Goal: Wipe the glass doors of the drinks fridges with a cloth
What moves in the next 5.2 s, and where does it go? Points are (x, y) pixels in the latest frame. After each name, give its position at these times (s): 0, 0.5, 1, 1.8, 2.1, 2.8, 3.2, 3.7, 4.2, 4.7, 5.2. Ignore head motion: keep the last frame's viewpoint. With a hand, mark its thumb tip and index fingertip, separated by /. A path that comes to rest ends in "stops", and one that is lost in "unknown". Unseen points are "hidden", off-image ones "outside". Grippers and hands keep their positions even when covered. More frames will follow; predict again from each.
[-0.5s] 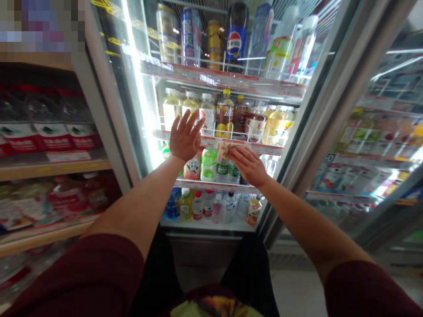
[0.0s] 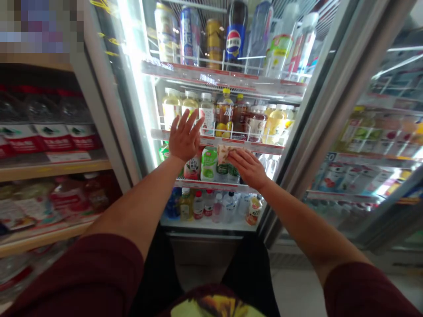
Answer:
beige patterned cleaning cloth: (224, 154) (224, 157) (224, 160) (226, 163) (226, 163) (243, 98) (220, 100) (204, 84) (194, 106) (199, 112) (207, 123)
left hand: (198, 134)/(205, 117) (198, 135)/(205, 117) (197, 134)/(204, 117) (198, 134)/(204, 117) (200, 134)/(203, 117) (197, 135)/(203, 118) (197, 134)/(203, 119) (198, 135)/(203, 118) (205, 138)/(212, 121) (210, 130)/(217, 113) (214, 139)/(226, 125)
right hand: (237, 165)/(226, 159) (237, 168)/(227, 161) (238, 170)/(227, 163) (239, 173)/(228, 166) (238, 174)/(228, 167) (245, 126)/(240, 106) (230, 120)/(221, 100) (217, 106)/(206, 89) (213, 123)/(204, 98) (255, 128)/(253, 109) (255, 129)/(253, 110)

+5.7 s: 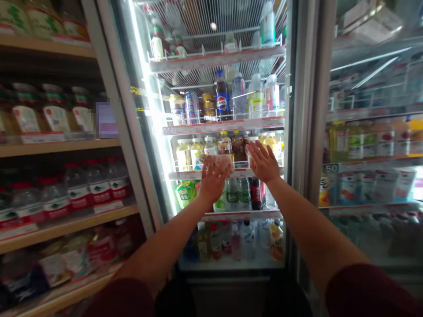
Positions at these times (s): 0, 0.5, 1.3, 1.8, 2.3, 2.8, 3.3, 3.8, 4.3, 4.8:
beige patterned cleaning cloth: (216, 165) (215, 165) (201, 161) (212, 180) (223, 197) (225, 206) (223, 212) (209, 216) (207, 209) (215, 204)
left hand: (221, 176)/(231, 164) (216, 174)/(228, 166) (203, 169)/(213, 157) (212, 188)/(221, 177) (224, 204)/(235, 197) (229, 214)/(239, 204) (227, 221)/(236, 209) (215, 222)/(222, 209) (211, 218)/(216, 202) (218, 212)/(226, 198)
right hand: (252, 159)/(246, 146) (252, 160)/(245, 147) (251, 160)/(246, 147) (252, 169)/(251, 155) (254, 182)/(255, 168) (253, 188)/(254, 174) stops

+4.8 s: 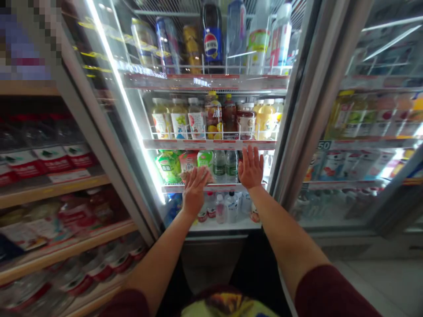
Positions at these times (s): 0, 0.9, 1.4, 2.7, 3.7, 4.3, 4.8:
beige patterned cleaning cloth: (198, 176) (209, 174) (212, 177) (158, 158) (171, 148) (193, 146) (210, 145)
left hand: (201, 183)/(210, 170) (210, 183)/(218, 168) (213, 185)/(223, 172) (165, 168)/(163, 151) (177, 156)/(179, 139) (198, 153)/(209, 141) (210, 153)/(224, 141)

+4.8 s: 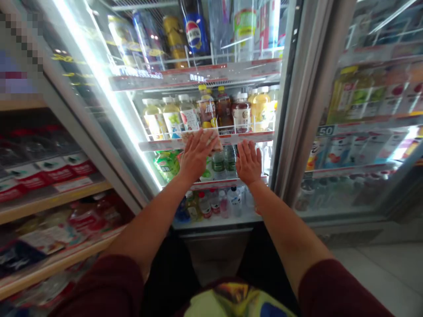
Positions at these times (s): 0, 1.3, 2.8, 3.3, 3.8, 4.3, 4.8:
beige patterned cleaning cloth: (204, 143) (207, 155) (159, 153) (166, 160) (171, 164) (180, 173) (176, 175)
left hand: (205, 150)/(218, 137) (208, 160)/(222, 154) (164, 165)/(168, 148) (172, 170)/(175, 153) (177, 172)/(181, 156) (183, 180)/(190, 166) (180, 181)/(189, 168)

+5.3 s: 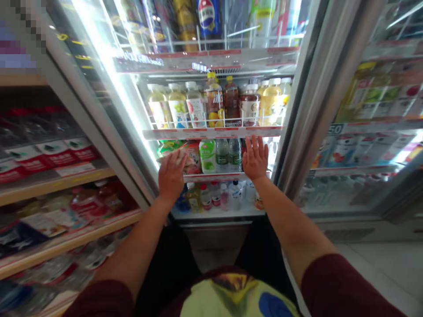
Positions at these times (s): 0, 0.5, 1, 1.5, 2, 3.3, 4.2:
beige patterned cleaning cloth: (176, 158) (205, 154) (232, 132) (239, 133) (251, 133) (238, 151) (235, 147)
left hand: (178, 167)/(186, 154) (206, 163)/(212, 149) (204, 159)/(208, 142) (191, 154)/(190, 139) stops
right hand: (245, 153)/(245, 139) (233, 159)/(237, 140) (237, 134)/(235, 110) (236, 149)/(225, 138) (244, 144)/(235, 135) (238, 160)/(227, 151) (235, 157)/(224, 146)

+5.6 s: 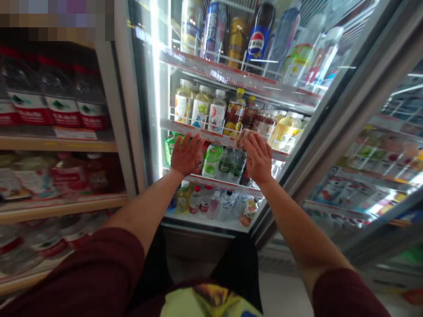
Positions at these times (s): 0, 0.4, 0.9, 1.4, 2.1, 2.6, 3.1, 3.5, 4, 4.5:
beige patterned cleaning cloth: (249, 141) (254, 148) (263, 146) (255, 132) (221, 146) (236, 144) (256, 143) (243, 150) (240, 150) (235, 156)
right hand: (248, 155)/(242, 141) (254, 160)/(248, 147) (259, 159)/(258, 143) (251, 148)/(249, 130) (226, 155)/(214, 144) (240, 155)/(231, 140) (255, 156)/(250, 140) (246, 162)/(238, 149) (244, 161)/(235, 148) (240, 165)/(232, 154)

